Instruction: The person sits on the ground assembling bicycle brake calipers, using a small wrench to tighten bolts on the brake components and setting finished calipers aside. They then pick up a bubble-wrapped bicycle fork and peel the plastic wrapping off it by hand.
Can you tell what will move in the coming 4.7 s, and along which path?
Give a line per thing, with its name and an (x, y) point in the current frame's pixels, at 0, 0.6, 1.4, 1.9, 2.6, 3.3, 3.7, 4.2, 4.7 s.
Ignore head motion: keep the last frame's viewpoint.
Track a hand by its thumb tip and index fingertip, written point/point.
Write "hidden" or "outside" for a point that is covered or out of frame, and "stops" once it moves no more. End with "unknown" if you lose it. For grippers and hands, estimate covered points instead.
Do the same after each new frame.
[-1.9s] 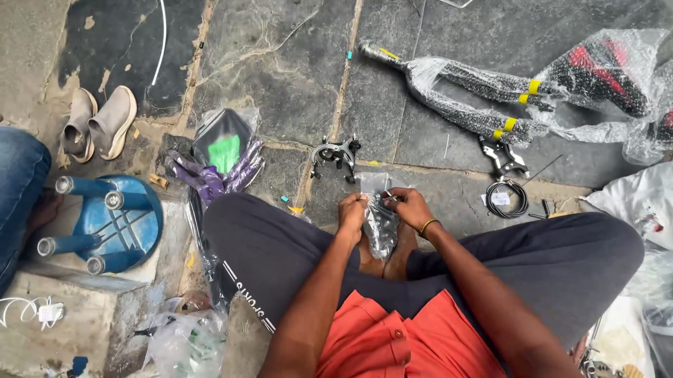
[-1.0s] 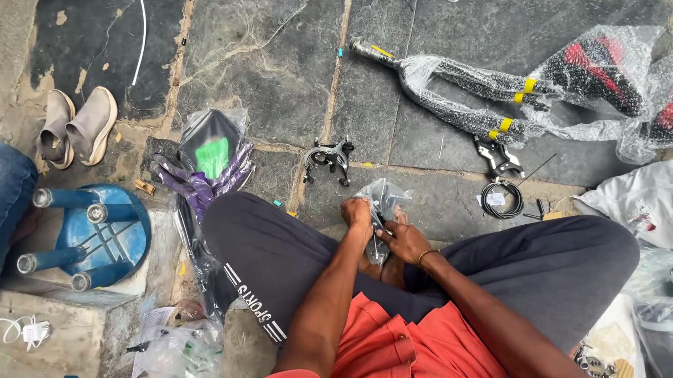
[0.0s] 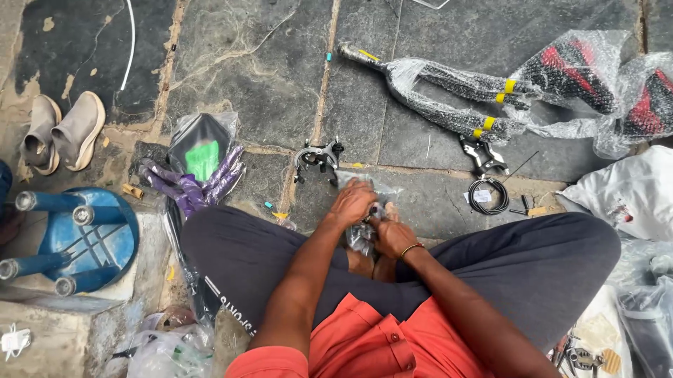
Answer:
clear plastic bag: (365, 213) (375, 186) (487, 233) (464, 189) (375, 186) (369, 182) (373, 175) (411, 178) (388, 178)
black brake caliper with long bolt: hidden (375, 187) (466, 218) (448, 195) (393, 189) (385, 179) (395, 185) (417, 194) (420, 189)
black brake caliper: hidden hidden hidden hidden hidden hidden hidden (413, 220) (383, 196)
small silver wrench: hidden hidden (531, 265) (467, 262) (383, 210) (442, 179) hidden hidden hidden
left hand: (369, 203)/(373, 201) (330, 138)/(327, 139) (438, 193)/(472, 206) (398, 173)/(410, 171) (345, 168)/(366, 169) (337, 161)/(355, 161) (356, 141)/(367, 148) (407, 171)/(387, 164) (356, 155)/(360, 160)
right hand: (376, 240)/(370, 221) (421, 243)/(417, 231) (494, 251)/(505, 249) (445, 244)/(454, 224) (392, 210)/(402, 190) (435, 184)/(438, 174) (387, 211)/(389, 191) (406, 193)/(414, 178) (419, 203)/(424, 198)

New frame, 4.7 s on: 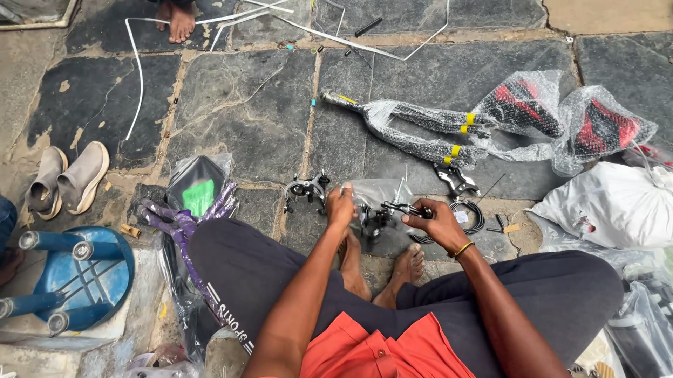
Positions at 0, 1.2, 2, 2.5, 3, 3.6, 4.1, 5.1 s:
clear plastic bag: (376, 205) (414, 226) (385, 248) stops
black brake caliper with long bolt: (406, 210) (378, 191) (367, 213) (366, 218) (365, 217) (374, 234) (355, 232) (369, 244)
black brake caliper: (373, 222) hidden hidden hidden hidden (327, 220) stops
small silver wrench: hidden (461, 210) (411, 213) (419, 218) (417, 216) (436, 187) (403, 260) (423, 187)
left hand: (345, 183)/(350, 189) (367, 198)/(393, 175) (344, 212)/(376, 196) (336, 200)/(370, 213) (339, 202)/(383, 203) (373, 239)/(386, 208) (360, 249)/(365, 201) (377, 284)/(384, 216)
right hand: (406, 223)/(411, 219) (469, 195)/(463, 205) (413, 224)/(420, 237) (406, 233)/(421, 212) (406, 227)/(415, 207) (418, 202)/(407, 190) (419, 243)/(403, 208) (412, 187)/(434, 214)

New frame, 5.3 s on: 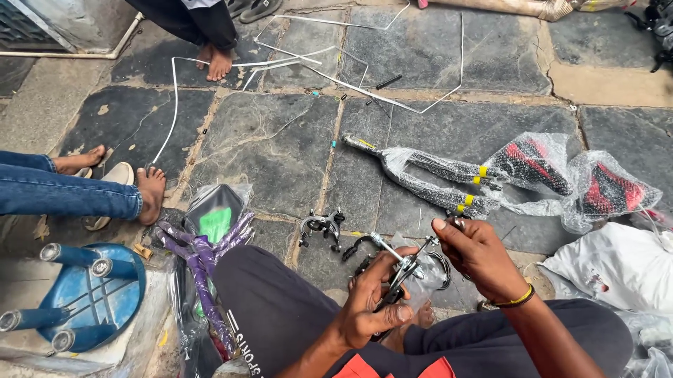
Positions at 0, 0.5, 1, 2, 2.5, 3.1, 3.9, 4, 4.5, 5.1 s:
black brake caliper with long bolt: (402, 271) (396, 263) (404, 271) (416, 272) (418, 279) (418, 272) (412, 272) (408, 275) (406, 277) (401, 281)
small silver wrench: (454, 225) (426, 257) (431, 247) (452, 248) (455, 257) (457, 257) (432, 288) (439, 278) (429, 273) (425, 281)
left hand: (408, 310)/(412, 249) (405, 277)/(409, 233) (414, 274)/(418, 244) (419, 291)/(440, 249) (421, 295)/(439, 255) (417, 306)/(437, 248) (415, 300)/(423, 246) (417, 298)/(422, 247) (412, 296)/(418, 249) (396, 309)/(413, 250)
right hand: (439, 221)/(456, 252) (419, 261)/(424, 256) (463, 245)/(427, 233) (463, 256)/(460, 236) (481, 267)/(470, 251) (479, 258)/(465, 240) (425, 287)/(434, 265) (423, 280)/(433, 267) (436, 280)/(432, 263) (435, 278)/(421, 297)

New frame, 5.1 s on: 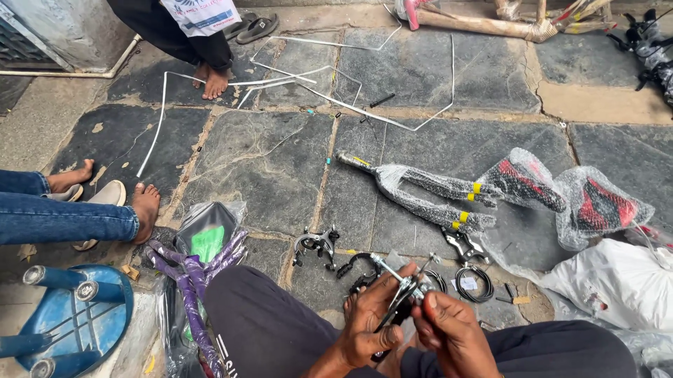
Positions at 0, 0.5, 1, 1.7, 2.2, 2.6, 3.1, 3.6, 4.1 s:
black brake caliper with long bolt: (400, 299) (408, 330) (376, 284) (374, 325) (363, 371) (364, 373) outside outside outside
small silver wrench: (423, 299) (410, 287) (398, 275) hidden hidden (388, 350) (388, 351) (419, 314) (407, 338)
left hand: (395, 329)/(411, 269) (375, 303)/(374, 263) (366, 261)/(395, 264) (402, 362)/(388, 362) outside (350, 336)/(383, 371) (359, 333)/(383, 356) (361, 338)/(386, 364) (362, 337)/(387, 363)
right hand: (433, 297)/(419, 316) (445, 275)/(429, 284) (409, 280)/(399, 265) (426, 343)/(427, 341) (382, 369)/(377, 344) (388, 373)/(394, 358) (392, 367)/(388, 353) (416, 337)/(411, 334) (403, 356)/(400, 339)

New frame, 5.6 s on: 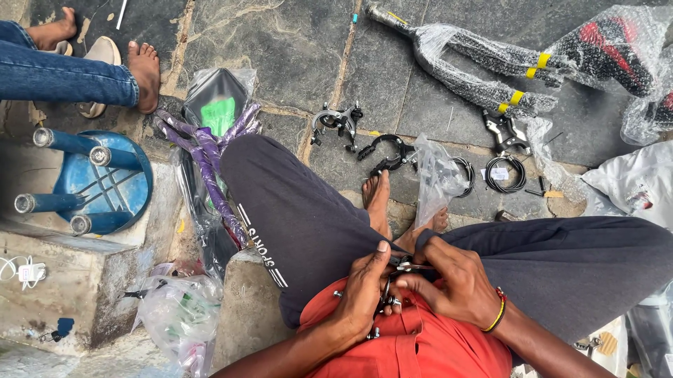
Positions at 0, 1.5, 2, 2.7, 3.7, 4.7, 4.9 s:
black brake caliper with long bolt: (391, 283) (418, 231) (419, 234) (425, 212) (375, 260) (400, 277) (392, 281)
small silver wrench: (414, 268) (451, 223) (449, 221) (444, 210) (399, 250) (406, 257) (406, 257)
left hand: (380, 242)/(401, 267) (408, 192)/(435, 203) (422, 198)/(438, 219) (409, 176)/(436, 185) (356, 222)/(378, 235) (397, 240)/(409, 261) (388, 245)/(406, 263)
right hand: (405, 277)/(420, 266) (465, 220)/(472, 214) (463, 224)/(468, 213) (442, 214)/(454, 212) (404, 264)/(397, 259) (419, 262)/(417, 252) (418, 251)/(407, 235)

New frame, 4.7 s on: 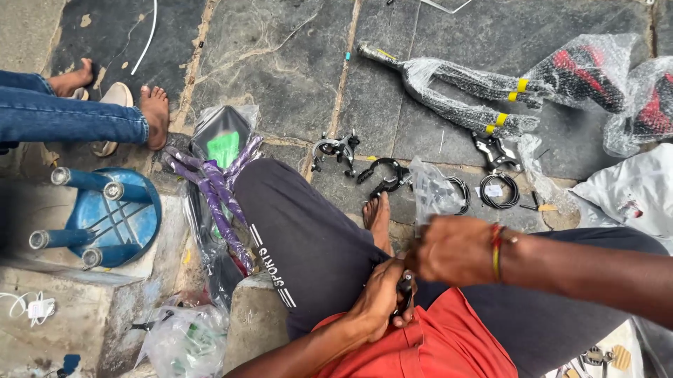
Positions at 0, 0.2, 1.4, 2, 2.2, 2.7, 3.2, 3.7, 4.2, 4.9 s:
small silver wrench: (408, 272) (408, 272) (407, 275) (419, 264) (422, 264) (420, 273) (411, 309) (424, 257) (417, 266) (419, 274)
left hand: (399, 257)/(411, 277) (391, 262)/(408, 279) (393, 263)/(405, 262) (386, 263)/(411, 270) (387, 253)/(413, 264) (388, 252)/(412, 263) (384, 249)/(415, 259) (379, 248)/(409, 266) (385, 249)/(412, 268) (390, 257)/(415, 276)
right hand: (420, 277)/(418, 268) (418, 265)/(407, 249) (407, 289)/(411, 270) (412, 276)/(421, 268) (433, 272)/(426, 273) (427, 277)/(428, 287) (452, 333)/(430, 297) (436, 270)/(425, 259) (430, 259)/(420, 253) (442, 266)/(421, 258)

